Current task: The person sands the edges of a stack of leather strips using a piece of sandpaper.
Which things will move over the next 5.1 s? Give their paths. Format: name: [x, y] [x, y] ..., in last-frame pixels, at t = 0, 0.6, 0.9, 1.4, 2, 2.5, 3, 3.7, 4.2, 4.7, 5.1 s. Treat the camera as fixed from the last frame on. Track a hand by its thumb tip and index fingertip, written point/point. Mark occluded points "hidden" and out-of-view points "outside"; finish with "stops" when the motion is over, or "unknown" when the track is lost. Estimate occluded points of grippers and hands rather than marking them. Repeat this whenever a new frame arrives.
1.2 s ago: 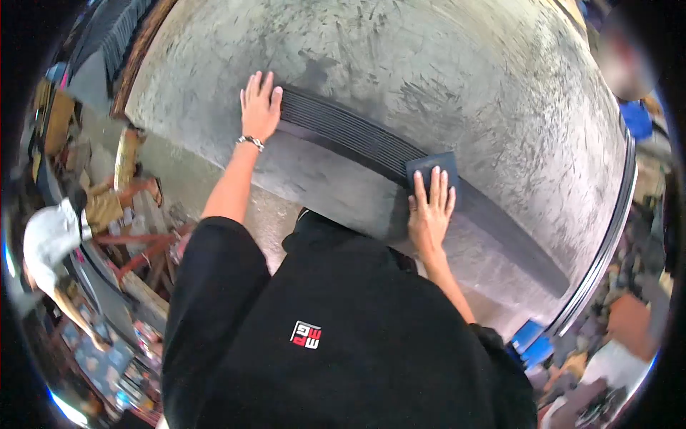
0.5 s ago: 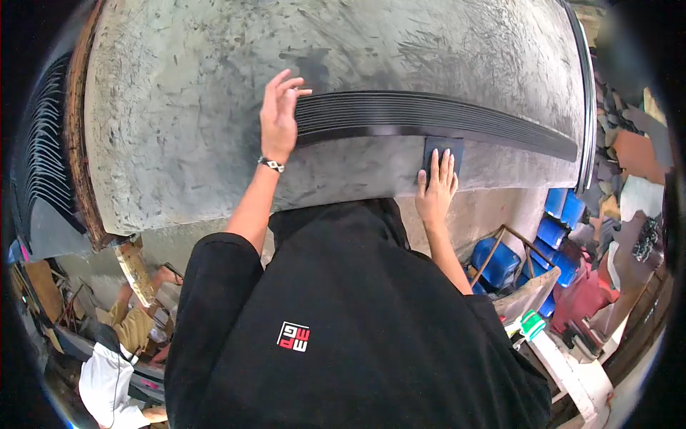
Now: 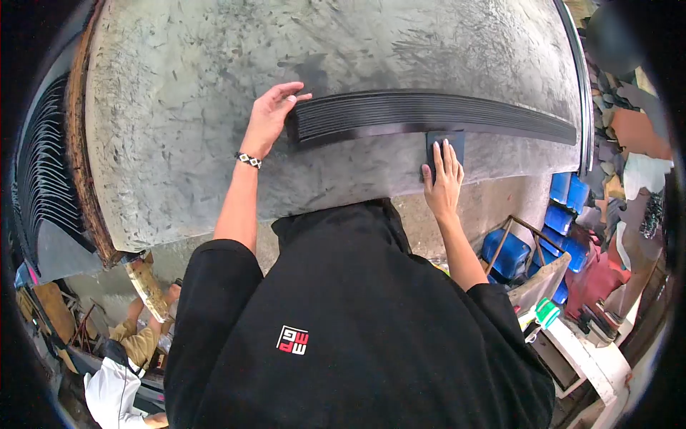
dark square piece of sandpaper: [445, 149] [446, 150] [447, 138] [353, 106] [364, 95] [394, 90] [469, 102] [375, 96] [386, 98] [415, 105] [524, 119]
left hand: [293, 94]/[300, 84] [300, 104]/[301, 103] [298, 106]/[304, 95] [279, 90]/[300, 88] [267, 89]/[294, 84] [270, 94]/[295, 85] [270, 94]/[294, 85] [276, 91]/[296, 86] [286, 96]/[294, 94] [306, 95]/[305, 99] [380, 119]/[369, 88]
right hand: [423, 166]/[435, 143] [437, 165]/[449, 144] [443, 156]/[452, 133] [330, 127]/[339, 102] [350, 115]/[357, 100] [376, 110]/[382, 96] [431, 107]/[437, 102] [366, 122]/[371, 102] [379, 123]/[385, 105] [404, 129]/[413, 111] [516, 125]/[525, 115]

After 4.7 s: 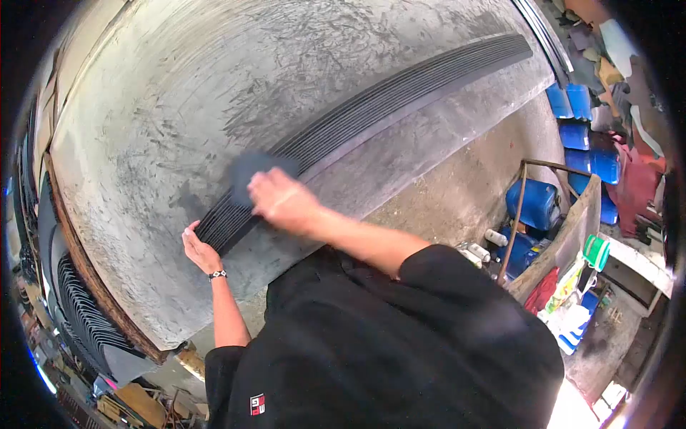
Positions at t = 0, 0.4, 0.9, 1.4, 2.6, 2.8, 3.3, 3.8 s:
dark square piece of sandpaper: [263, 178] [416, 81] [393, 99] [404, 111] [464, 62] [421, 84] [440, 66] [473, 53]
left hand: [188, 227]/[197, 221] [247, 208]/[218, 194] [215, 220]/[194, 209] [202, 229]/[189, 216] [326, 125]/[310, 106] [327, 126]/[310, 107] [326, 127]/[307, 109] [433, 67]/[415, 49]
right hand: [266, 206]/[261, 186] [409, 96]/[414, 75] [373, 116]/[374, 95] [374, 119]/[372, 102] [444, 70]/[451, 58] [423, 106]/[419, 84] [439, 87]/[436, 68] [474, 71]/[470, 52]

